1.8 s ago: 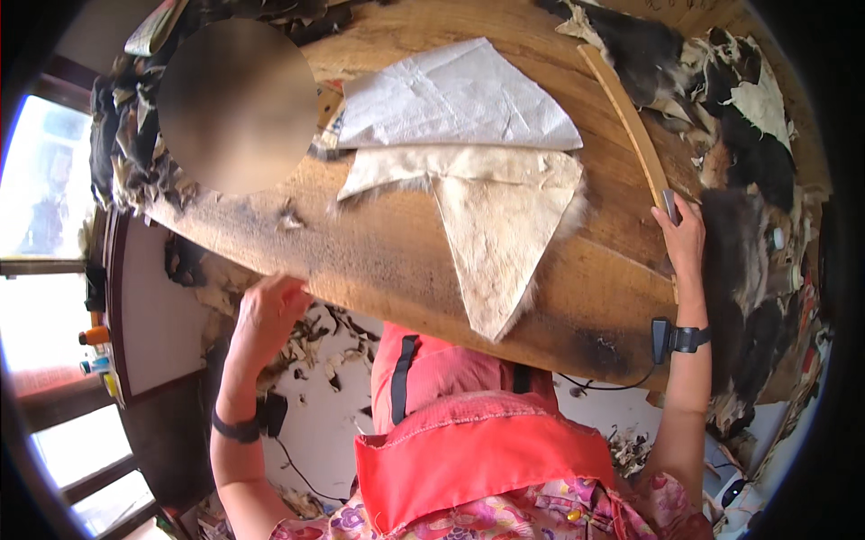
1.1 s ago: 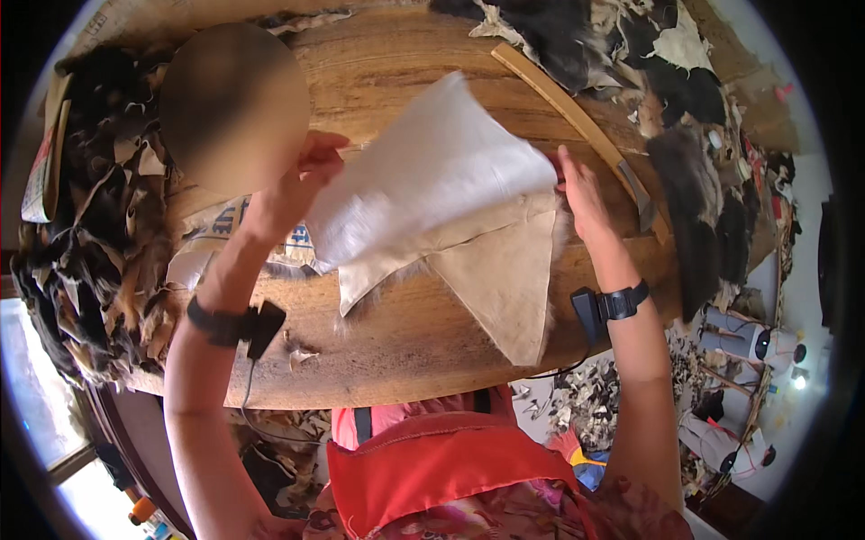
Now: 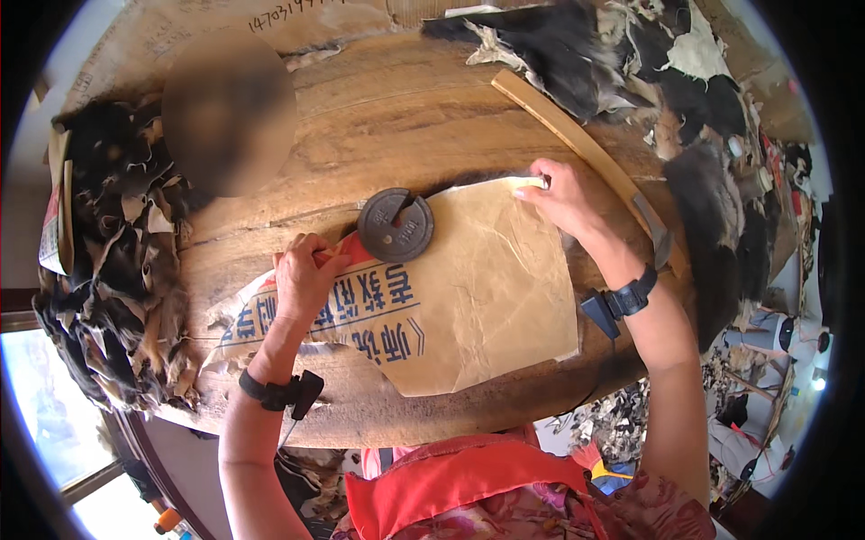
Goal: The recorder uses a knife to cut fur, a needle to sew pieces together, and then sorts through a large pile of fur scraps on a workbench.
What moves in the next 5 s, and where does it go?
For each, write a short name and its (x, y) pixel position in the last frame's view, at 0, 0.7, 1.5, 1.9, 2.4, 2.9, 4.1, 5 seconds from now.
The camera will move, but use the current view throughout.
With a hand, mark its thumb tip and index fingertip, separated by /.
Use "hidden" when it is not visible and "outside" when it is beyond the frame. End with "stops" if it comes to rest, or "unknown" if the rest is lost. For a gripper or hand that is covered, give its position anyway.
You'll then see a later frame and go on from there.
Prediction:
brown paper pattern with white backing: (446, 290) (445, 286) (445, 286) (430, 192) (443, 186) (407, 198) stops
round iron weight: (396, 224) (412, 221) (454, 208) hidden hidden hidden hidden hidden
curved wooden ruler: (584, 146) (584, 146) (584, 146) (597, 128) (535, 192) (552, 198) stops
flat metal knife blade: (653, 229) (653, 229) (653, 229) (659, 217) (629, 237) (641, 248) stops
curved black fur piece with white edge: hidden hidden hidden hidden hidden hidden (112, 280) (138, 290)
left hand: (346, 260)/(328, 254) (410, 260)/(413, 184) (423, 366)/(429, 338) (353, 201)/(347, 213) (370, 175)/(363, 145) (440, 338)/(401, 278) (88, 303)/(86, 300) (98, 298)/(92, 296)
right hand: (515, 191)/(527, 179) (508, 316)/(503, 272) (643, 212)/(648, 190) (653, 215)/(662, 193) (628, 248)/(627, 216) (540, 320)/(533, 294) (217, 380)/(198, 367) (226, 345)/(222, 329)

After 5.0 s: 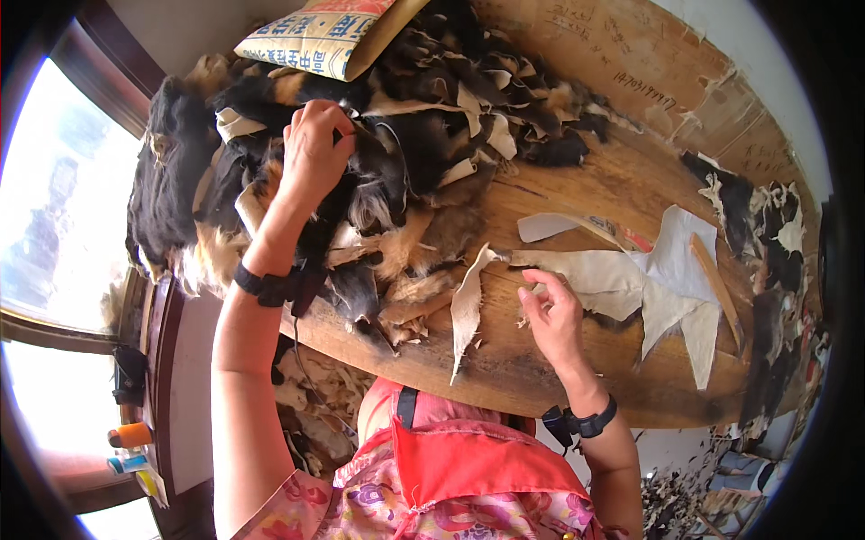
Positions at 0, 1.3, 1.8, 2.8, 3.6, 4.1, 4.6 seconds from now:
curved black fur piece with white edge: (378, 175) (525, 297) (520, 315) (522, 292) stops
black fur piece with narrow waist: hidden hidden hidden (422, 113) (426, 94) (487, 211) (540, 236)
left hand: (347, 139)/(343, 129) (473, 313)/(484, 269) (461, 343)/(469, 338) (434, 258)/(438, 245) (394, 100)/(394, 101) (449, 270)/(472, 264) (391, 291)/(401, 280)
right hand: (523, 290)/(526, 274) (567, 286)/(572, 280) (545, 337)/(552, 326) (571, 318)/(585, 310) (576, 366)/(577, 360) (577, 293)/(536, 290) (577, 214)/(572, 208)

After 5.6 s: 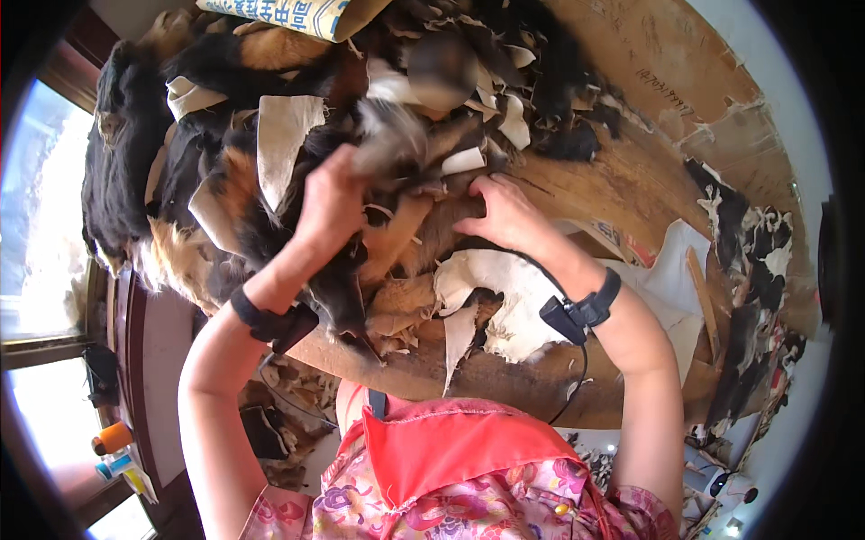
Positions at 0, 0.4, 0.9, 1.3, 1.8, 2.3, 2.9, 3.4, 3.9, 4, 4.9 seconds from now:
shaggy brown fur scrap: (385, 142) (312, 138) (404, 174) (404, 174) (404, 174) (404, 174) (404, 174) (404, 174) (404, 174) (404, 174) hidden
rectangular light gray fur scrap: (453, 216) (484, 184) (491, 192) (515, 197) stops
small dark gray fur scrap: (341, 300) (341, 300) (341, 300) (326, 297) (436, 297) (482, 328) (577, 392) (549, 394) (474, 217) stops
fluffy gray-brown fur scrap: hidden hidden hidden hidden hidden hidden hidden hidden (360, 281) (350, 283) (409, 199)
left hand: (354, 178)/(361, 166) (297, 152)/(306, 121) (355, 226)/(362, 192) (308, 318)/(314, 290) (330, 345)/(335, 325) (432, 388)/(467, 339) (553, 383)/(559, 375) (465, 363)/(476, 358) (338, 283)/(335, 278) (333, 291)/(332, 283) (373, 354)/(369, 346)
right hand: (461, 221)/(474, 200) (505, 180)/(501, 149) (523, 194)/(525, 169) (379, 277)/(368, 289) (444, 266)/(444, 248) (489, 343)/(512, 285) (592, 399)/(597, 394) (574, 392)/(580, 380) (467, 283)/(462, 270) (416, 297)/(406, 301) (434, 229)/(443, 221)

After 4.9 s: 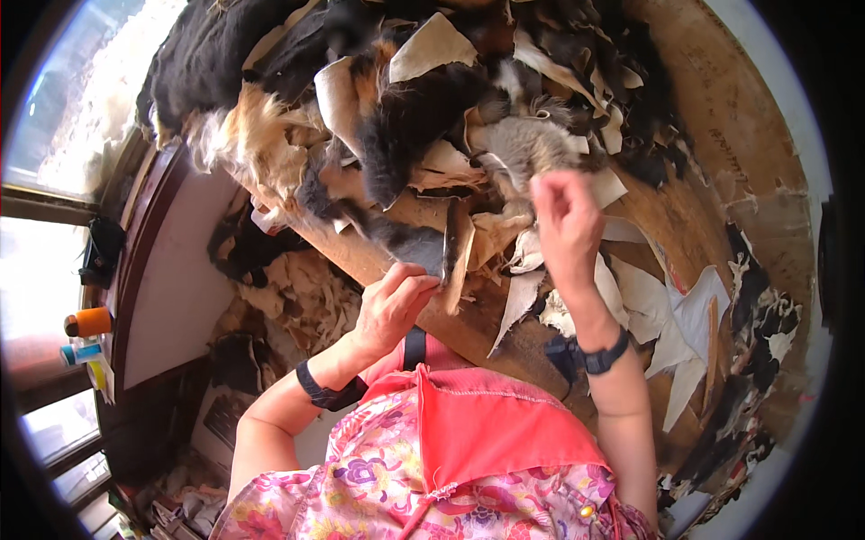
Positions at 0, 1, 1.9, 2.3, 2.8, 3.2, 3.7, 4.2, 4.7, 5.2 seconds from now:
fluffy gray-brown fur scrap: (530, 151) (510, 164) stops
long gray fur strip: (399, 240) (505, 280) (527, 334) (553, 370) (601, 419) (646, 399) (621, 392) (665, 401) stops
black fur piece with orange patch: (406, 121) (406, 121) (406, 121) (406, 121) (406, 121) (406, 121) (406, 121) (406, 121) (433, 91) (442, 148)
left hand: (433, 293)/(435, 281) (401, 265)/(401, 243) (425, 305)/(439, 303) (450, 353)/(472, 344) (583, 385)/(574, 383) (654, 360)/(647, 355) (661, 352)/(669, 337) (596, 351)/(605, 333) (380, 71)/(371, 81) (382, 261)/(370, 251)
right hand: (536, 189)/(542, 185) (571, 289)/(560, 283) (627, 375)/(625, 369) (645, 397)/(640, 389) (652, 453)/(649, 450) (658, 456)/(655, 454) (656, 454)/(653, 454) (642, 397)/(645, 389) (610, 288)/(591, 277) (483, 126)/(452, 107)

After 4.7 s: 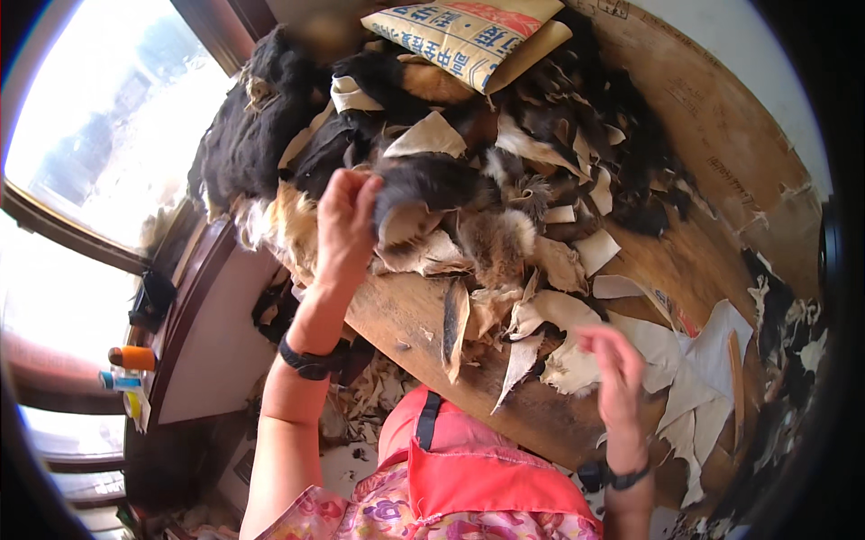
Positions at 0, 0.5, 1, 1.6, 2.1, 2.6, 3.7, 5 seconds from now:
black fur piece with orange patch: (426, 189) (429, 239) (559, 144) (534, 148) stops
broad dark brown fur piece: (419, 252) (419, 252) (401, 223) (412, 246) (437, 223) (380, 182) (693, 414) (691, 393)
black and tan fur scrap: (399, 81) (399, 81) (399, 81) (399, 81) (399, 81) hidden hidden (377, 68)
left hand: (381, 179)/(376, 186) (387, 330)/(376, 322) (372, 191)/(358, 165) (471, 316)/(497, 294) (382, 253)/(382, 249) (332, 221)/(336, 179) (584, 436)/(603, 427) (321, 20)/(334, 35)
right hand: (598, 343)/(581, 335) (451, 223)/(432, 207) (552, 130)/(564, 117) (484, 206)/(467, 200) (527, 174)/(469, 167) (662, 375)/(666, 369) (646, 457)/(655, 445) (647, 364)/(652, 341)

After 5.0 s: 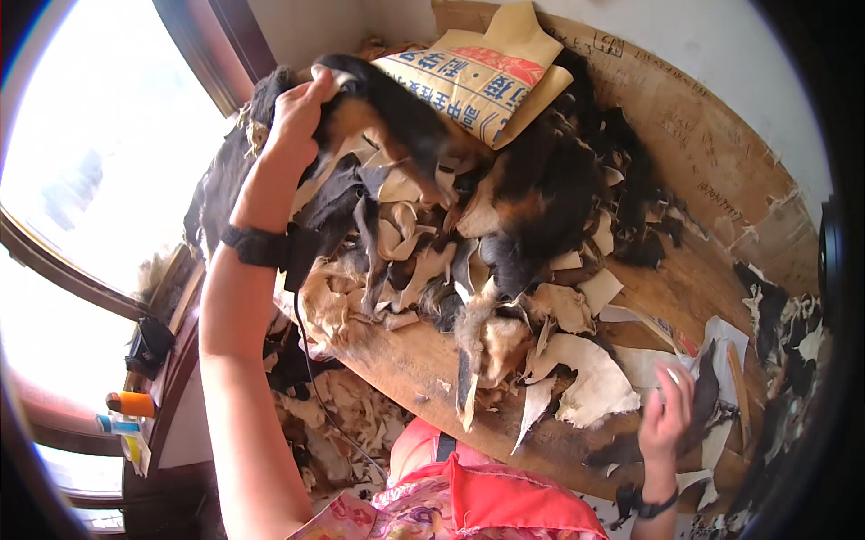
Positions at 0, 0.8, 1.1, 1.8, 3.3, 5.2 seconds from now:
black and tan fur scrap: (385, 119) (370, 69) (421, 50) stops
bunch of black and cream scraps: hidden (337, 158) (433, 102) (458, 112) (470, 119) hidden
wide black fur piece: hidden hidden (349, 204) (373, 189) (592, 143) (593, 200)
folded printed brown paper: (480, 81) (480, 81) (523, 64) (536, 68) (522, 55) (522, 55)
left hand: (329, 66)/(340, 82) (364, 69)/(357, 40) (361, 181)/(333, 142) (351, 145)/(333, 151) (572, 201)/(597, 152) unknown
right hand: (655, 391)/(659, 370) (370, 179)/(359, 145) (451, 100)/(446, 86) (485, 84)/(475, 70) (689, 159)/(658, 122) (435, 140)/(432, 104)

